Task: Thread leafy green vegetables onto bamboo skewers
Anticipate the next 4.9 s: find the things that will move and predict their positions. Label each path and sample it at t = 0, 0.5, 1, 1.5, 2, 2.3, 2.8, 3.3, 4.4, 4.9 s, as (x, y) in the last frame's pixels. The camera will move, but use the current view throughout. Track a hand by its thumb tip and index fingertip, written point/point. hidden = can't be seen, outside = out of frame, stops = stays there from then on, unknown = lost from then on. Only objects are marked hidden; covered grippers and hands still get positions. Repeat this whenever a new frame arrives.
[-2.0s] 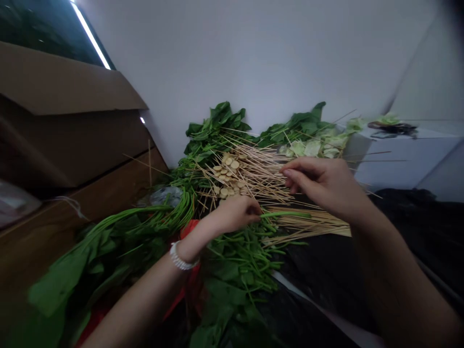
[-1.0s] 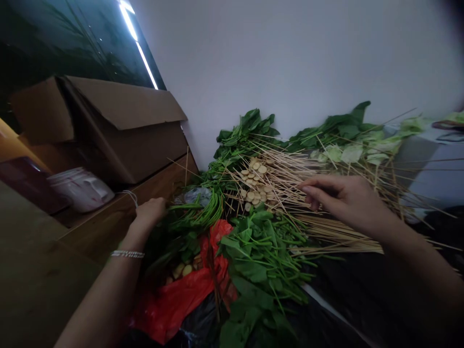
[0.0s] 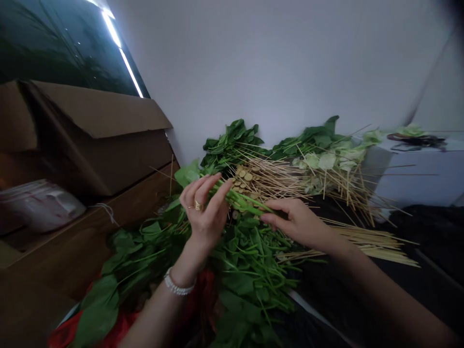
long leafy green stalk: (238, 199) (228, 204) (239, 217) (242, 218) (246, 222) (247, 221) (250, 221) (242, 216) (237, 203) (252, 135)
handful of green leaves with short stems: hidden hidden hidden hidden (205, 208) (212, 216) (213, 220) (199, 216) (226, 231) (239, 223)
left hand: (224, 198)/(228, 184) (210, 212)/(210, 207) (232, 218)/(241, 211) (224, 213)/(230, 207) (188, 208)/(197, 207) (243, 224)/(249, 216) (249, 227)/(251, 226) (180, 209)/(189, 208) (239, 212)/(242, 210) (254, 214)/(248, 210)
right hand: (261, 215)/(263, 222) (271, 207)/(256, 201) (264, 210)/(257, 206) (275, 204)/(269, 203) (271, 211)/(270, 210) (258, 218)/(258, 214) (257, 225)/(259, 227) (271, 204)/(272, 209) (265, 215)/(263, 217) (278, 189)/(278, 188)

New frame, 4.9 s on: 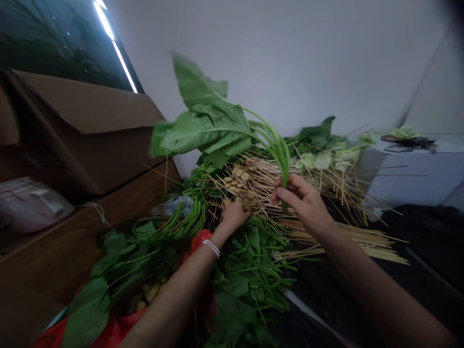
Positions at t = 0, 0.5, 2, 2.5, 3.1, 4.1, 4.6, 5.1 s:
long leafy green stalk: (250, 133) (259, 159) (241, 187) (244, 188) (237, 196) (246, 211) (248, 209) (250, 210)
handful of green leaves with short stems: (236, 222) (213, 215) (216, 232) (220, 226) (233, 235) (200, 221) (206, 224) (185, 207)
left hand: (251, 213)/(246, 210) (208, 195)/(210, 199) (222, 209)/(226, 213) (237, 208)/(237, 204) (244, 220)/(244, 227) (209, 209)/(214, 203) (209, 216)/(217, 211) (168, 193)/(177, 195)
right hand: (276, 189)/(276, 188) (270, 190)/(271, 192) (256, 213)/(256, 215) (256, 215)/(254, 212) (259, 213)/(248, 210) (270, 211)/(261, 207) stops

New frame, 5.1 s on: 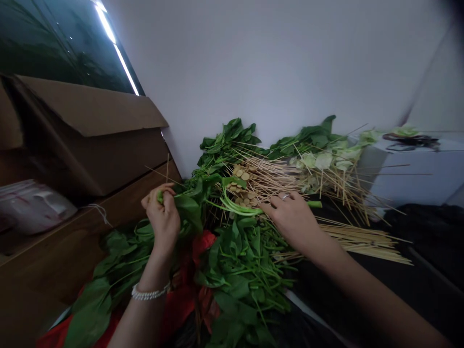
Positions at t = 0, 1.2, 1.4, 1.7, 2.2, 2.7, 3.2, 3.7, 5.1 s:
long leafy green stalk: (250, 210) (249, 214) (250, 213) (252, 210) (248, 212) (252, 209) (248, 210) (258, 184) (254, 211)
handful of green leaves with short stems: (186, 207) (232, 231) (235, 235) (238, 245) (233, 242) (232, 235) (233, 242) (192, 228) (208, 238)
left hand: (169, 193)/(178, 195) (237, 213)/(238, 220) (239, 209)/(237, 219) (241, 209)/(238, 218) (234, 213)/(236, 218) (238, 218)/(242, 217) (234, 211)/(236, 219) (183, 193)/(189, 204) (221, 216)/(225, 210)
right hand: (273, 212)/(263, 207) (253, 218)/(248, 215) (254, 216)/(248, 212) (256, 214)/(248, 211) (252, 216)/(245, 212) (260, 212)/(253, 209) (253, 214)/(246, 211) (281, 191)/(273, 191) (263, 211)/(266, 225)

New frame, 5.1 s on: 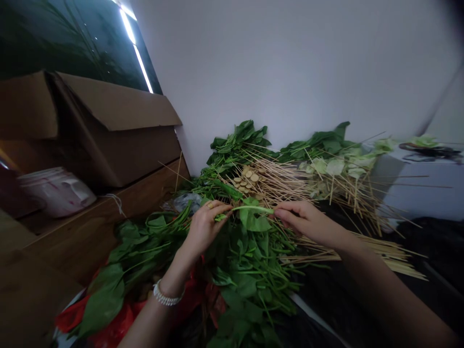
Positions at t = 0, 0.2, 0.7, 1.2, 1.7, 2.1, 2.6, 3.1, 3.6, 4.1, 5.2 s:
long leafy green stalk: (265, 211) (264, 212) (270, 216) (271, 222) (264, 224) (268, 185) (267, 198) (268, 202) (274, 190) (268, 206) (279, 200)
handful of green leaves with short stems: (218, 234) (221, 234) (224, 234) (227, 239) (234, 239) (211, 227) (227, 230) (227, 229) (213, 217) (238, 221) (242, 216)
left hand: (231, 213)/(235, 208) (229, 213)/(234, 212) (226, 209)/(229, 213) (250, 228)/(252, 223) (240, 219)/(243, 222) (212, 199)/(213, 199) (242, 204)/(245, 195) (231, 204)/(235, 203) (207, 191)/(208, 193) (257, 209)/(260, 202) (231, 194)/(236, 198)
right hand: (274, 212)/(277, 225) (273, 214)/(273, 226) (269, 220)/(264, 218) (262, 224)/(259, 225) (261, 225)/(255, 227) (285, 196)/(284, 197) (278, 205)/(277, 208) (274, 210)/(273, 207) (280, 201)/(282, 199) (269, 212)/(269, 212) (277, 202)/(279, 202)

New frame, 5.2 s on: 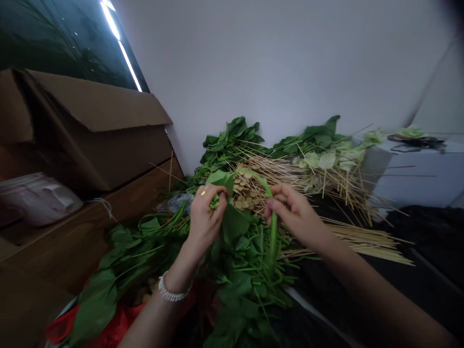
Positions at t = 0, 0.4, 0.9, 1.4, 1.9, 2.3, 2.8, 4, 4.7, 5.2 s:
long leafy green stalk: (270, 196) (296, 165) (268, 192) (267, 209) (279, 221) (271, 198) (270, 196) hidden hidden hidden
handful of green leaves with short stems: (229, 215) (236, 259) (232, 276) (232, 276) (232, 276) hidden hidden hidden hidden hidden
bunch of leafy green stalks: hidden hidden hidden hidden hidden hidden hidden (123, 258) (143, 241) (123, 204)
left hand: (222, 192)/(228, 197) (263, 260)/(266, 236) (250, 237)/(259, 224) (246, 209)/(259, 196) (248, 214)/(249, 218) (228, 195)/(239, 196) (252, 287)/(258, 248) unknown
right hand: (268, 199)/(270, 198) (297, 176)/(304, 174) (274, 197)/(271, 195) (262, 211)/(256, 209) (260, 217)/(255, 223) (270, 202)/(263, 202) (272, 198)/(268, 194) (265, 204)/(261, 200) (262, 211)/(257, 209) (261, 211)/(256, 211)

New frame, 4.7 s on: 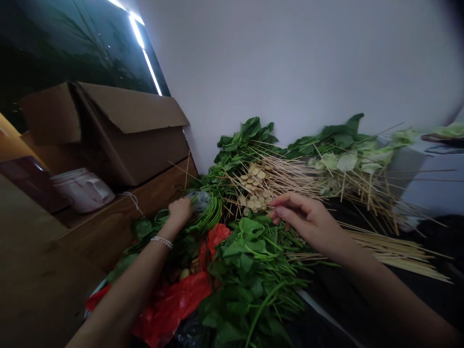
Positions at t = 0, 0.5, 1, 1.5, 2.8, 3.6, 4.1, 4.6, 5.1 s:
bunch of leafy green stalks: (163, 232) (150, 198) (155, 228) (148, 215) (159, 232) stops
small leafy green sprig: hidden hidden hidden hidden (253, 247) (245, 247) (248, 222) (248, 228) (249, 227)
bamboo skewer: hidden hidden hidden hidden (324, 250) (292, 203) (269, 203) (266, 208) (264, 210)
left hand: (192, 206)/(187, 205) (170, 167)/(167, 151) (202, 237)/(200, 206) (163, 202)/(171, 190) (254, 247)/(260, 242) (248, 243)/(253, 238) (229, 196)/(232, 196) stops
right hand: (277, 210)/(271, 208) (276, 210)/(270, 210) (280, 205)/(274, 208) (287, 196)/(283, 200) (329, 249)/(325, 254) (296, 208)/(291, 210) (290, 214)/(271, 203) (287, 219)/(270, 209) (287, 221)/(269, 210)

